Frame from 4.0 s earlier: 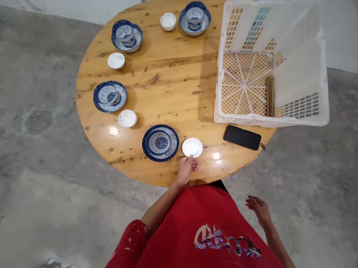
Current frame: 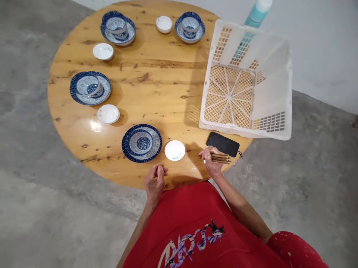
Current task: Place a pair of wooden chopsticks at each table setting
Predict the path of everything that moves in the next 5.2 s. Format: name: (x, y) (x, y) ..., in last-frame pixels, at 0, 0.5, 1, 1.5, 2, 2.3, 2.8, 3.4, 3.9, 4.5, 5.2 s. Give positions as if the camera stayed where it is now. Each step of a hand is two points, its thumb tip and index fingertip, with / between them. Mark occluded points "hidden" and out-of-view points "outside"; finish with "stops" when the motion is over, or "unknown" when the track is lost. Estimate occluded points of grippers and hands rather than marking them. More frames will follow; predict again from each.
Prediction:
bundle of wooden chopsticks: (217, 157) (218, 159) (192, 182) (169, 177) (178, 176) (184, 180) (183, 185) (185, 195) (189, 200) (155, 197) (149, 187)
pair of wooden chopsticks: hidden hidden hidden hidden hidden hidden (199, 178) (199, 192) (198, 200) (168, 198) (167, 180)
left hand: (160, 167)/(164, 167) (194, 172)/(194, 160) (197, 192)/(196, 187) (172, 188)/(175, 188) (179, 192)/(181, 187) (185, 196)/(186, 191) (188, 202)/(187, 193) (190, 214)/(189, 208) (194, 218)/(193, 209) (163, 213)/(166, 203) (155, 205)/(156, 202)
right hand: (206, 149)/(206, 157) (204, 148)/(204, 161) (191, 155)/(199, 167) (173, 172)/(177, 175) (178, 180)/(182, 181) (186, 183)/(191, 186) (192, 188)/(196, 191) (198, 205)/(193, 195) (198, 207)/(198, 205) (163, 202)/(169, 202) (160, 184)/(166, 185)

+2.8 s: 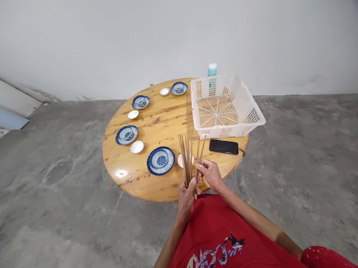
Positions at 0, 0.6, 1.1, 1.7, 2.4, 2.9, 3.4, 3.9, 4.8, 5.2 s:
bundle of wooden chopsticks: (188, 164) (192, 173) (197, 179) (173, 179) (169, 178) (163, 175) (156, 176) (154, 177) stops
pair of wooden chopsticks: (199, 160) (203, 171) (206, 180) (182, 181) (180, 172) (180, 170) (184, 164) (184, 162) stops
left hand: (196, 178)/(196, 178) (201, 189)/(201, 190) (206, 195)/(206, 193) (180, 192)/(183, 191) (175, 191)/(176, 194) (168, 188)/(171, 189) (162, 190)/(165, 193) (159, 191)/(162, 194) (157, 192)/(160, 194) (157, 191)/(159, 194)
right hand: (195, 164)/(200, 170) (202, 175)/(200, 175) (204, 180)/(207, 185) (178, 179)/(184, 185) (176, 174)/(181, 178) (174, 173)/(181, 176) (181, 168)/(183, 168) (182, 167)/(183, 166) (184, 158)/(188, 157) (184, 159)/(186, 161)

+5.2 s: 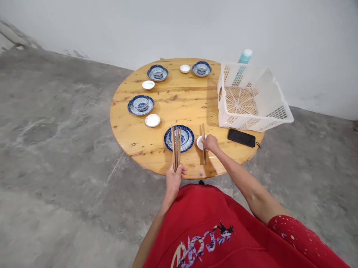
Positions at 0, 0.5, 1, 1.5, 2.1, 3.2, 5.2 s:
left hand: (182, 165)/(183, 168) (184, 163)/(184, 166) (184, 163)/(184, 166) (189, 162)/(188, 165) stops

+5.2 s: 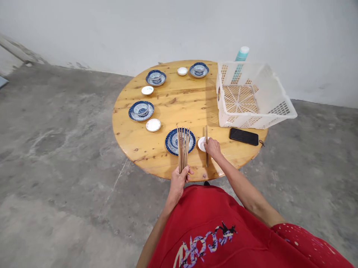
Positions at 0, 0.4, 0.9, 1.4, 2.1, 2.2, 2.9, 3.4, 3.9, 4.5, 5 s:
bundle of wooden chopsticks: (183, 152) (183, 153) (187, 153) (180, 158) (155, 183) (146, 184) (107, 175) (120, 139) (129, 130) (114, 124) (97, 110)
pair of wooden chopsticks: hidden hidden hidden (194, 156) (170, 170) (162, 171) (130, 162) (134, 133) (138, 120) (123, 115) (145, 123)
left hand: (190, 167)/(189, 169) (190, 167)/(190, 169) (192, 167)/(193, 168) (187, 171)/(188, 174) (164, 195)/(170, 200) (154, 197)/(160, 201) (112, 186)/(118, 192) (117, 149)/(119, 155) (115, 136)/(121, 139) (102, 124)/(107, 126) (89, 118)/(92, 123)

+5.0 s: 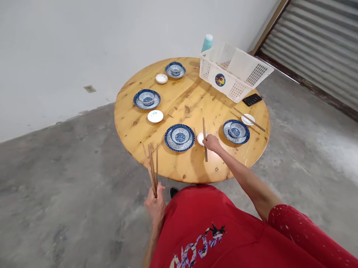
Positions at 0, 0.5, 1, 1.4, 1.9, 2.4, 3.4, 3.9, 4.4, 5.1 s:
bundle of wooden chopsticks: (153, 171) (149, 174) (149, 175) (148, 175) (149, 175) (160, 167) (133, 184) (112, 187) (93, 159) (93, 130)
pair of wooden chopsticks: hidden hidden hidden hidden hidden hidden (143, 173) (123, 178) (105, 153) (105, 118)
left hand: (160, 186)/(164, 189) (158, 188)/(162, 191) (158, 188)/(161, 191) (157, 189)/(161, 192) (158, 189)/(161, 192) (165, 182)/(169, 186) (139, 201)/(149, 197) (118, 201)/(130, 199) (91, 171)/(105, 176) (78, 138)/(80, 148)
right hand: (205, 142)/(205, 144) (205, 143)/(205, 142) (205, 140)/(207, 142) (204, 139)/(205, 140) (204, 138)/(205, 140) (191, 144)/(192, 149) (136, 173)/(144, 176) (115, 172)/(125, 175) (99, 147)/(106, 152) (97, 119)/(100, 125)

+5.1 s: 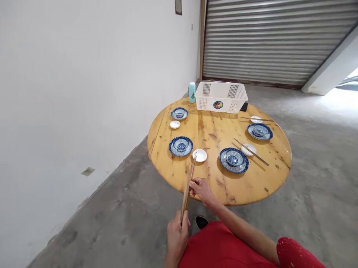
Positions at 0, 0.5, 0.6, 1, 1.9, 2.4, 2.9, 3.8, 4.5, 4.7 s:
bundle of wooden chopsticks: (185, 197) (177, 197) (178, 192) (162, 173) (167, 152) (161, 149) (158, 150) (159, 151) (169, 147) (171, 149)
pair of wooden chopsticks: (191, 177) (173, 183) (177, 177) (193, 164) (198, 153) (197, 154) (198, 155) (198, 156) (188, 146) (188, 146)
left hand: (186, 213)/(188, 224) (164, 216)/(168, 215) (166, 211)/(170, 213) (159, 185)/(162, 190) (162, 160)/(162, 167) (155, 156)/(153, 164) (153, 157)/(153, 164) (153, 157)/(153, 165) (160, 156)/(162, 166) (162, 158)/(165, 168)
right hand: (188, 182)/(190, 188) (169, 188)/(172, 197) (173, 185)/(175, 193) (193, 167)/(193, 172) (196, 156)/(200, 158) (196, 155)/(200, 158) (198, 154)/(202, 156) (198, 155)/(200, 158) (164, 146)/(164, 151) (166, 148)/(167, 153)

